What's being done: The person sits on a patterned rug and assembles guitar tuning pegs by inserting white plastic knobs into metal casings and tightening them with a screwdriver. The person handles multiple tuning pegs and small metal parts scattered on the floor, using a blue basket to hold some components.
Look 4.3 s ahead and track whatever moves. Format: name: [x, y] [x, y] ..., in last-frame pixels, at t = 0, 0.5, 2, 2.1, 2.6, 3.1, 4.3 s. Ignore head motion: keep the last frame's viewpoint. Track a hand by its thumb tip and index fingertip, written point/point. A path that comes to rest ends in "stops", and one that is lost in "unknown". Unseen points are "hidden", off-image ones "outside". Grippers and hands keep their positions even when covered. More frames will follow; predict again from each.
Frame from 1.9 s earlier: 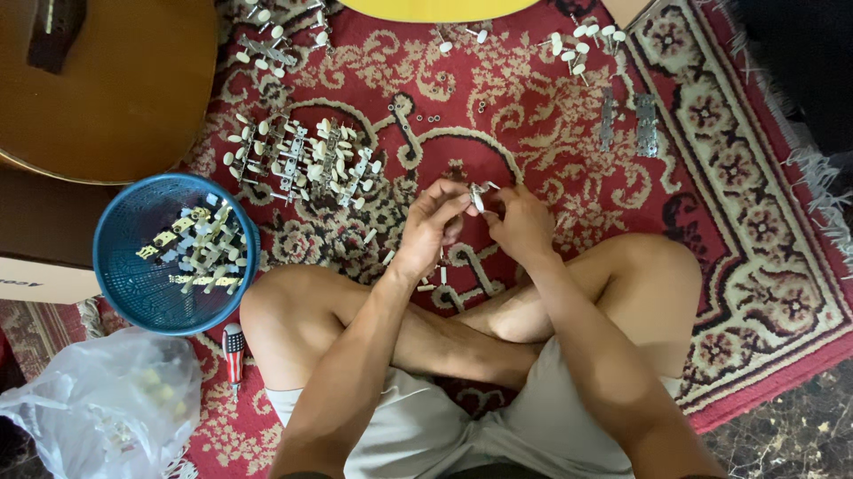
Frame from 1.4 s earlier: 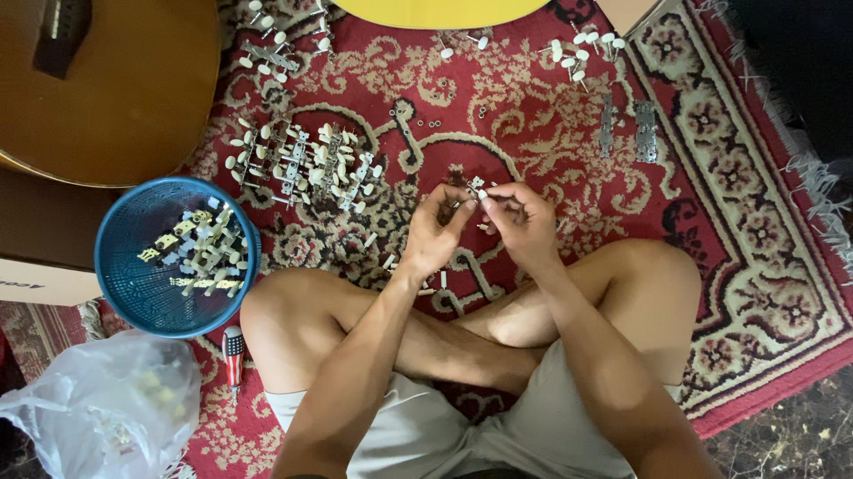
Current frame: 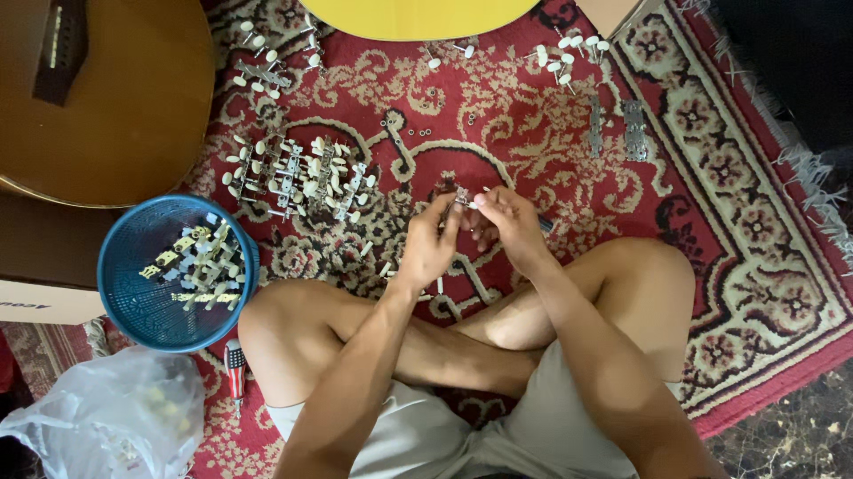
metal tuner plate with white knob: [462, 201] [465, 199] [404, 186] [402, 180] [425, 192] [464, 224] [465, 224]
white plastic tuner post: [476, 232] [476, 232] [476, 232] [476, 232] [467, 221] [474, 197] hidden
left hand: [462, 209]/[471, 203] [459, 209]/[467, 196] [401, 191]/[418, 199] [397, 188]/[413, 194] [420, 193]/[425, 194] [458, 214]/[454, 207] [465, 215]/[449, 196]
right hand: [476, 197]/[479, 212] [477, 208]/[476, 194] [486, 210]/[485, 203] [488, 230]/[488, 223] [472, 228]/[471, 221] [475, 211]/[474, 203] [465, 215]/[468, 206]

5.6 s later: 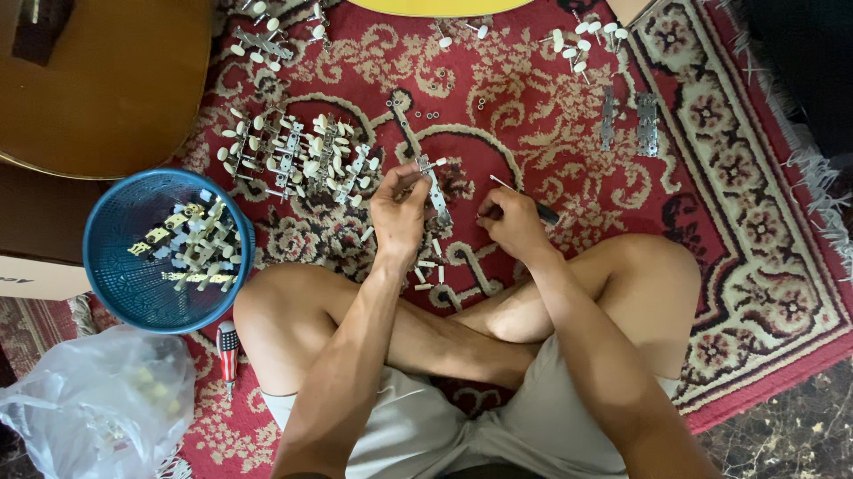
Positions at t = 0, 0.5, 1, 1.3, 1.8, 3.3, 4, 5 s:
metal tuner plate with white knob: [435, 188] [435, 189] [450, 197] [458, 205] [466, 202] [481, 193] [483, 210] [481, 210]
left hand: [425, 178]/[419, 167] [429, 178]/[424, 168] [446, 185]/[438, 173] [454, 193]/[448, 181] [465, 202]/[457, 182] [482, 204]/[469, 190] [484, 214]/[480, 194] [487, 217]/[477, 202]
right hand: [479, 220]/[482, 213] [487, 220]/[486, 213] [478, 212]/[483, 204] [483, 200]/[490, 188] [475, 206]/[480, 190] [478, 200]/[485, 196] [483, 203]/[491, 201] [476, 211]/[481, 197]

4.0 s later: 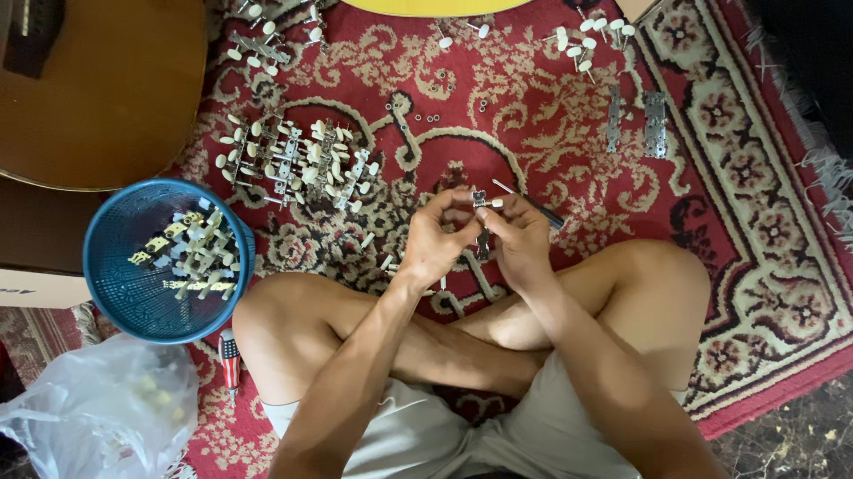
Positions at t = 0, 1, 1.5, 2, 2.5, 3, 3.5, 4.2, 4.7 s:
metal tuner plate with white knob: [481, 217] [479, 216] [473, 211] [476, 208] [441, 200] [459, 206] [468, 212] [472, 212] [473, 204]
left hand: [482, 221]/[478, 201] [486, 224]/[475, 208] [470, 225]/[458, 197] [474, 222]/[459, 195] [439, 196]/[419, 180] [457, 205]/[439, 180] [467, 208]/[449, 184] [473, 209]/[454, 189] [475, 213]/[457, 191]
right hand: [481, 209]/[490, 207] [474, 218]/[480, 203] [469, 214]/[469, 190] [476, 212]/[475, 189] [493, 215]/[496, 208] [481, 225]/[484, 221] [490, 205]/[493, 197] [476, 207]/[480, 200] [477, 209]/[483, 206]

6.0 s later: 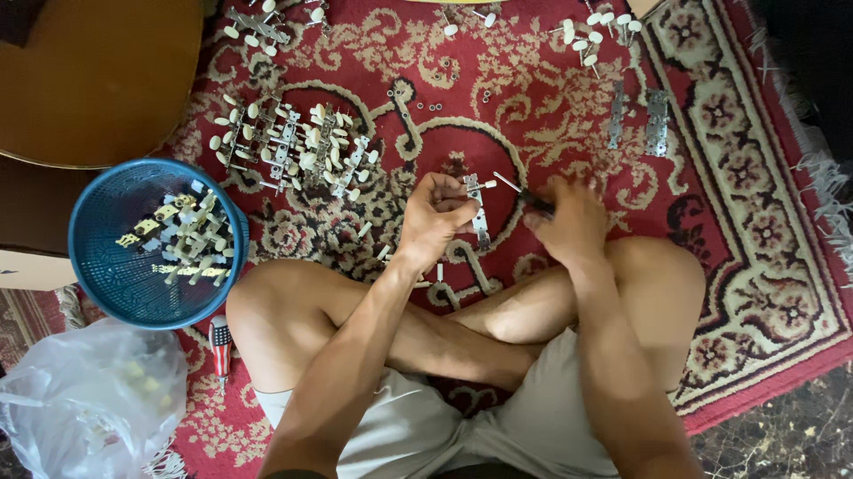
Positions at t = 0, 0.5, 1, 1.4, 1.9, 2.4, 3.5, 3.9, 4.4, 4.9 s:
metal tuner plate with white knob: [477, 209] [467, 200] [469, 196] [470, 197] [462, 186] stops
black-handled screwdriver: [529, 197] [507, 223] [508, 230] [495, 231] stops
left hand: [477, 205]/[460, 188] [470, 201]/[453, 188] [465, 204]/[448, 193] [466, 207]/[451, 194] [456, 200]/[446, 191] [456, 201]/[444, 195] [458, 205]/[448, 197] [461, 205]/[462, 183] stops
right hand: [523, 221]/[545, 196] [531, 216]/[526, 200] [519, 232]/[505, 221] [514, 232]/[502, 220] [497, 221]/[505, 209] [492, 225]/[500, 219] [494, 232]/[506, 217] [500, 228]/[507, 220] [494, 234]/[509, 214] [496, 232]/[511, 221]

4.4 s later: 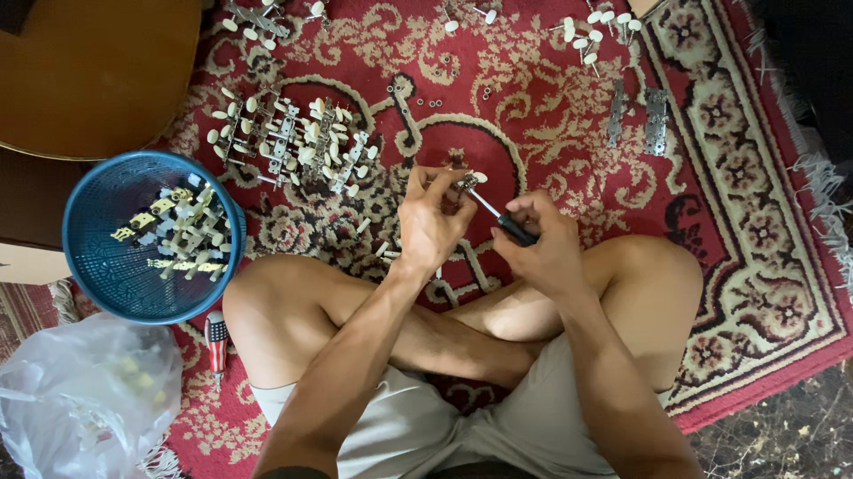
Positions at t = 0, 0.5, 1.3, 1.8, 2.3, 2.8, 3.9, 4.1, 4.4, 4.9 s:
black-handled screwdriver: [505, 220] [506, 218] [506, 219] [505, 218] [505, 215] [502, 214] [509, 215] [503, 216] [496, 205] [489, 202]
left hand: [462, 202]/[468, 180] [463, 202]/[469, 180] [463, 203]/[469, 181] [462, 204]/[470, 182] [466, 194]/[476, 165] [469, 196]/[488, 166] [463, 193]/[480, 166] [462, 193]/[478, 166] [467, 194]/[482, 167] [460, 183]/[473, 154]
right hand: [494, 230]/[509, 209] [496, 228]/[511, 217] [497, 223]/[501, 214] [497, 225]/[506, 213] [501, 218]/[492, 199] [502, 222]/[497, 210] [501, 222]/[509, 212] [493, 222]/[502, 212] [495, 219]/[495, 202] [492, 217]/[482, 191]

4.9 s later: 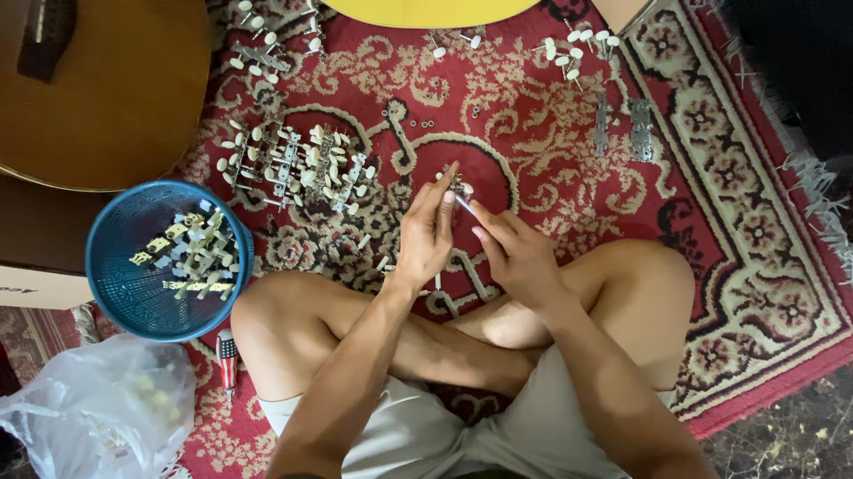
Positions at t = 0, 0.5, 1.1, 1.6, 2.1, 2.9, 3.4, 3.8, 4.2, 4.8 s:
metal tuner plate with white knob: [457, 190] [459, 194] [461, 208] [461, 218] [465, 229] [471, 218] [478, 221] [473, 221] stops
black-handled screwdriver: [473, 213] [471, 211] [482, 233] [492, 244] [486, 255] [504, 255] [499, 249] [503, 257] [492, 251] [502, 258]
white plastic tuner post: [440, 177] [440, 181] [443, 196] [443, 210] [447, 217] [453, 206] [459, 208] [455, 208] stops
left hand: [447, 197]/[457, 170] [453, 197]/[473, 176] [458, 217]/[476, 191] [461, 222]/[469, 201] [464, 234]/[473, 214] [472, 223]/[482, 203] [475, 225]/[489, 205] [472, 224]/[486, 202] stops
right hand: [477, 227]/[466, 204] [488, 234]/[467, 209] [484, 242]/[472, 220] [499, 261]/[470, 226] [485, 259]/[468, 242] [482, 259]/[479, 238] [491, 269]/[487, 239] [499, 245]/[485, 243] [490, 267]/[483, 246] [498, 243]/[481, 231]

